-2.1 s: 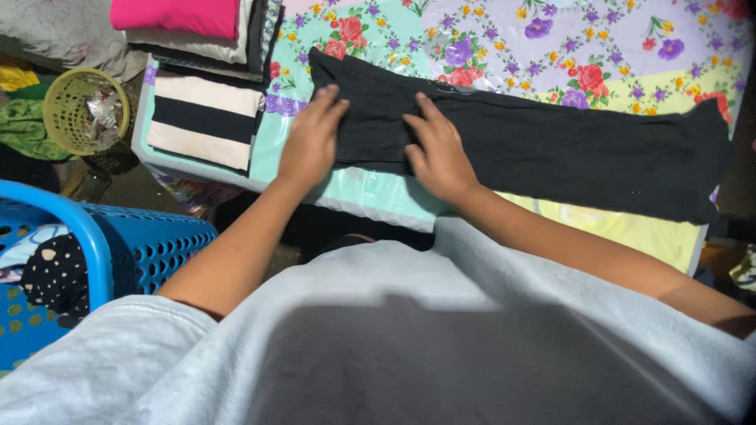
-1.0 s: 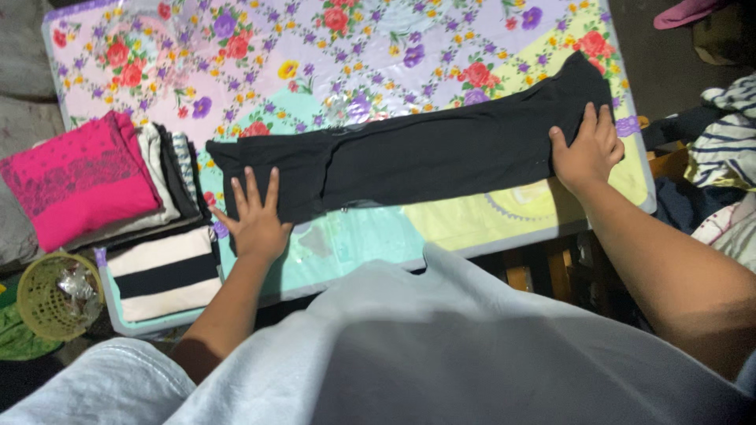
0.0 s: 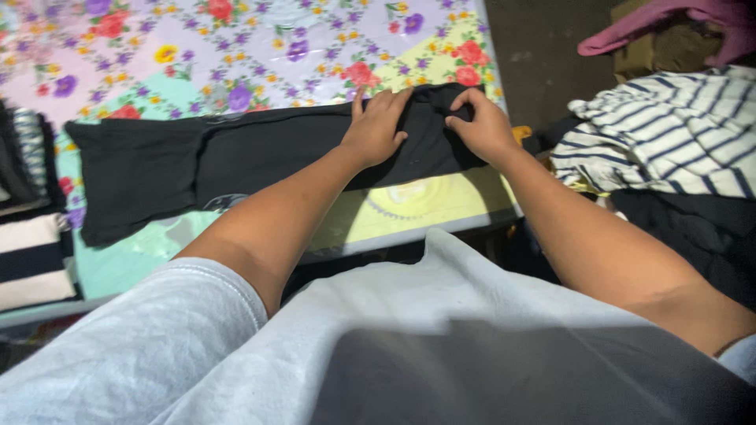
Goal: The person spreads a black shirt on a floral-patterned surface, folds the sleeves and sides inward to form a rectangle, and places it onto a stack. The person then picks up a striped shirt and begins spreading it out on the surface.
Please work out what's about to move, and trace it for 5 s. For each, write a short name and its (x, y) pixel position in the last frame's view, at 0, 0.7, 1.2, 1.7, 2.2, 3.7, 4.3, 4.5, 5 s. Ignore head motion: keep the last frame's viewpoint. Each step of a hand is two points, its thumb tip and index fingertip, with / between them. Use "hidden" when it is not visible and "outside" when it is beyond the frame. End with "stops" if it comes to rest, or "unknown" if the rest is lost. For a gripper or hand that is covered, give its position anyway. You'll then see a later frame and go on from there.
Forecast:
black shirt with studded print: (281, 149) (278, 155) (276, 157) (280, 160) (273, 159) (254, 147) (245, 148) (236, 150) (225, 151)
left hand: (404, 139)/(408, 89) (413, 129)/(415, 105) (434, 117)/(435, 109) (433, 147)/(430, 129) (419, 119)/(407, 90) (335, 133)/(326, 129) (330, 139)/(318, 152) (315, 132)/(305, 130) (276, 109)/(264, 110)
right hand: (451, 122)/(462, 111) (469, 125)/(468, 115) (467, 119)/(484, 84) (469, 113)/(476, 109) (468, 115)/(489, 103) (383, 170)/(371, 140) (373, 153)/(376, 112) (346, 158)/(345, 107) (358, 139)/(365, 99)

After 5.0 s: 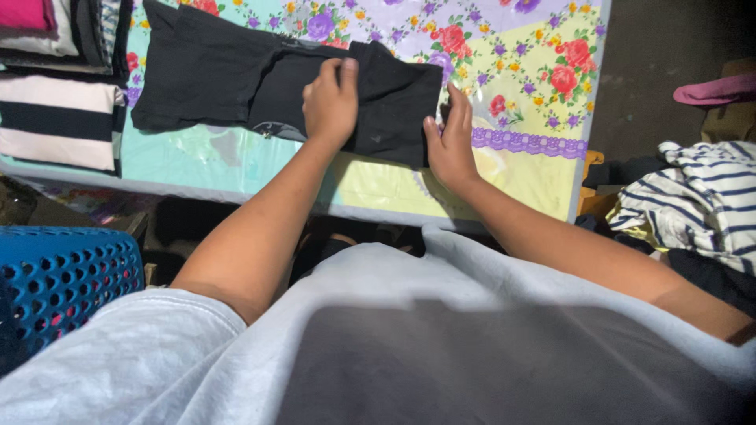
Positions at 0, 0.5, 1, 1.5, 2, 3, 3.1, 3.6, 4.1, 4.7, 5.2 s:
black shirt with studded print: (289, 91) (282, 94) (285, 92) (330, 105) (379, 109) (372, 91) (363, 94) (310, 88) (318, 82) (305, 79) (302, 106)
left hand: (355, 65)/(340, 62) (338, 80)/(331, 85) (385, 112)/(388, 71) (351, 125)/(343, 87) (253, 112)/(252, 77) (326, 82)/(345, 48) (307, 98)/(320, 61) (266, 89)/(256, 70) (277, 73)/(274, 63) (267, 159)/(296, 126) (276, 189)/(291, 161)
right hand: (425, 122)/(446, 84) (385, 139)/(395, 99) (375, 137)/(397, 78) (447, 120)/(469, 99) (354, 190)/(330, 145) (385, 112)/(377, 110) (368, 119)/(370, 122) (343, 129)/(373, 110) (354, 101)/(366, 92) (318, 162)/(333, 116) (307, 194)/(290, 149)

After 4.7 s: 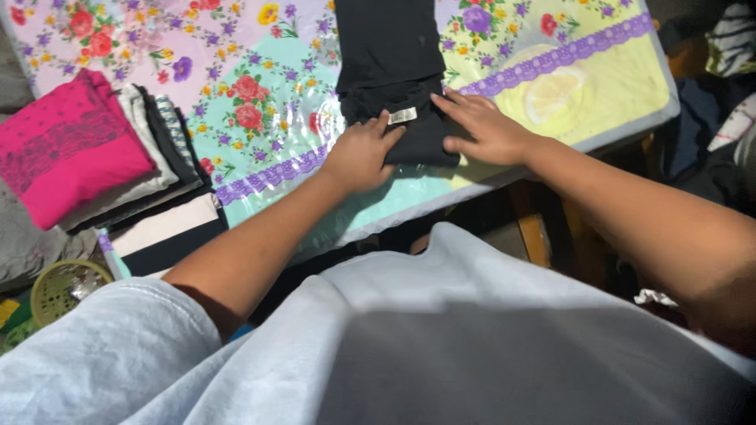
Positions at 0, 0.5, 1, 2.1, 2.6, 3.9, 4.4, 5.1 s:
black shirt with studded print: (393, 73) (403, 100) (409, 113) (397, 90) (388, 119) (381, 85) (373, 83) (363, 74)
left hand: (391, 171)/(402, 125) (416, 193)/(412, 161) (399, 128)/(398, 102) (392, 100)/(387, 82) (399, 67)/(401, 65) (356, 49)/(364, 61) (345, 60)/(359, 63) (372, 111)/(376, 87)
right hand: (442, 147)/(434, 94) (445, 183)/(414, 147) (440, 191)/(416, 164) (431, 65)/(437, 64) (402, 110)/(415, 86) (353, 127)/(361, 89) (356, 56)/(385, 26) (366, 110)/(368, 103)

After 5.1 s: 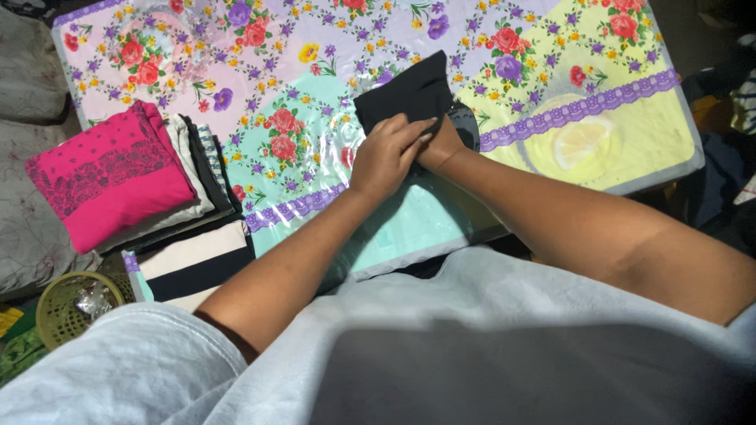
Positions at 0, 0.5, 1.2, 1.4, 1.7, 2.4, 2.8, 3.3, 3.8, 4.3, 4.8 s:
black shirt with studded print: (411, 104) (421, 120) (430, 119) (428, 122) (420, 118) (399, 98) (383, 100) (374, 77) (380, 99) (379, 107) (383, 112)
left hand: (426, 140)/(431, 118) (381, 173)/(377, 148) (446, 194)/(449, 175) (452, 190)/(447, 146) (454, 164)/(446, 135) (434, 98)/(427, 87) (429, 87)/(418, 82) (411, 68)/(400, 65) (418, 103)/(405, 102) (322, 151)/(315, 130) (335, 143)/(328, 134)
right hand: (404, 136)/(405, 130) (402, 158)/(400, 127) (444, 142)/(450, 137) (470, 146)/(477, 131) (471, 115)/(475, 108) (462, 140)/(462, 135) (458, 142)/(462, 138) (429, 130)/(434, 132) (438, 154)/(444, 153) (374, 209)/(358, 172) (363, 195)/(354, 151)

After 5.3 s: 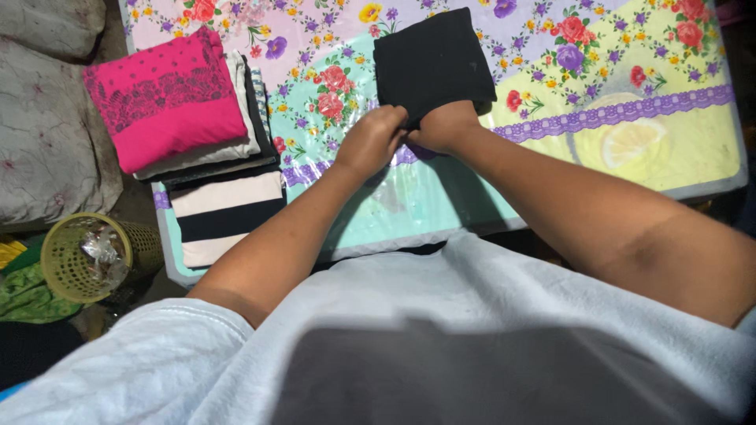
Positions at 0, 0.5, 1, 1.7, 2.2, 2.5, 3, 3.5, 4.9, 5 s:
black shirt with studded print: (433, 68) (434, 67) (432, 73) (473, 131) (472, 113) (475, 112) (489, 116) (493, 118) (457, 142) (446, 149)
left hand: (402, 132)/(402, 120) (397, 136)/(403, 115) (402, 146)/(389, 103) (391, 95)/(389, 86) (427, 141)/(422, 150) (428, 154)/(421, 160) (450, 113)/(438, 123) (436, 87)/(429, 108) (423, 111)/(412, 107) (411, 117)/(390, 109)
right hand: (407, 134)/(414, 114) (415, 147)/(421, 118) (458, 122)/(457, 73) (526, 74)/(534, 68) (536, 124)/(536, 132) (522, 141)/(532, 148) (522, 103)/(530, 113) (533, 77)/(535, 100) (496, 103)/(482, 112) (469, 108)/(462, 105)

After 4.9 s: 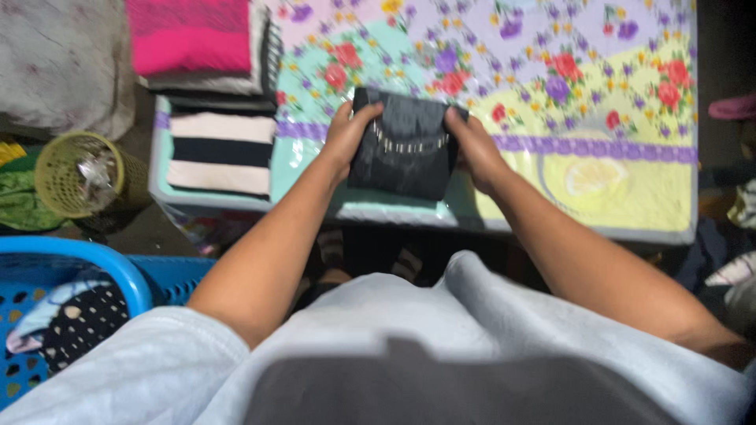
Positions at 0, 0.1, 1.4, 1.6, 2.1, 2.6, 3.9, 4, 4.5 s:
black shirt with studded print: (404, 144) (390, 148) (252, 151) (251, 156) (260, 156) (252, 151) (231, 140) stops
left hand: (379, 105)/(375, 100) (365, 107)/(352, 96) (208, 113)/(204, 114) (210, 123)/(207, 116) (214, 110)/(205, 110) (214, 114)/(205, 117) (354, 172)/(367, 152) (394, 176)/(407, 161) (475, 187)/(498, 167)
right hand: (452, 117)/(442, 124) (423, 114)/(422, 111) (302, 119)/(318, 122) (298, 120)/(311, 117) (309, 118)/(325, 124) (284, 121)/(312, 122) (411, 178)/(408, 168) (457, 178)/(453, 173) (503, 178)/(499, 174)

